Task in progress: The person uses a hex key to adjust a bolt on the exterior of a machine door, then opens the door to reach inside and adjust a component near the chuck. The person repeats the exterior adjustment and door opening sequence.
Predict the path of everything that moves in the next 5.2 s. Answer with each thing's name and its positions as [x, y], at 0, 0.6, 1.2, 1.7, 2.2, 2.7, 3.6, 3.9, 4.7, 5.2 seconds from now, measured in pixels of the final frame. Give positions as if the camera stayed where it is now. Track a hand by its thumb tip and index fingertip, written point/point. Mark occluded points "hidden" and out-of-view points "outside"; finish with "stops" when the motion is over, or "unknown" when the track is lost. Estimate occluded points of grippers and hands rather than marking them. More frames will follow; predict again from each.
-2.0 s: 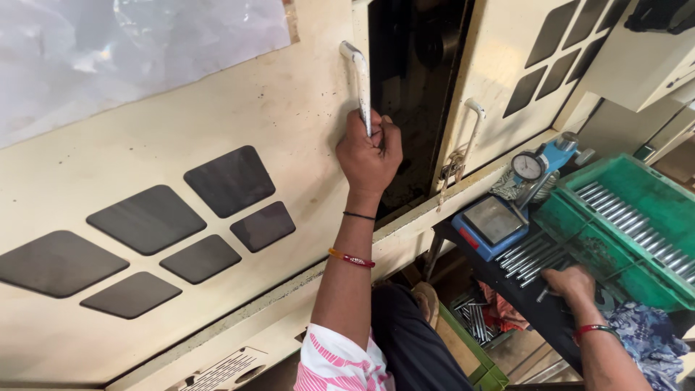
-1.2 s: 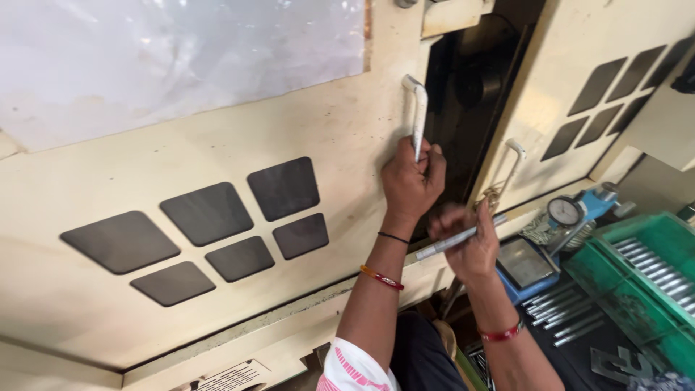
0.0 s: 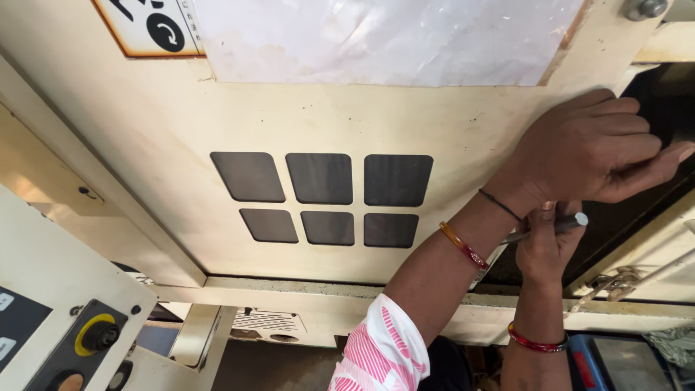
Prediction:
left hand: [690, 150]/[626, 166] [676, 143]/[633, 162] [660, 152]/[642, 154] [672, 148]/[627, 163] [683, 149]/[631, 164] [683, 148]/[647, 161] [678, 147]/[643, 163] [673, 148]/[641, 162] [676, 149]/[639, 165] [679, 151]/[640, 166]

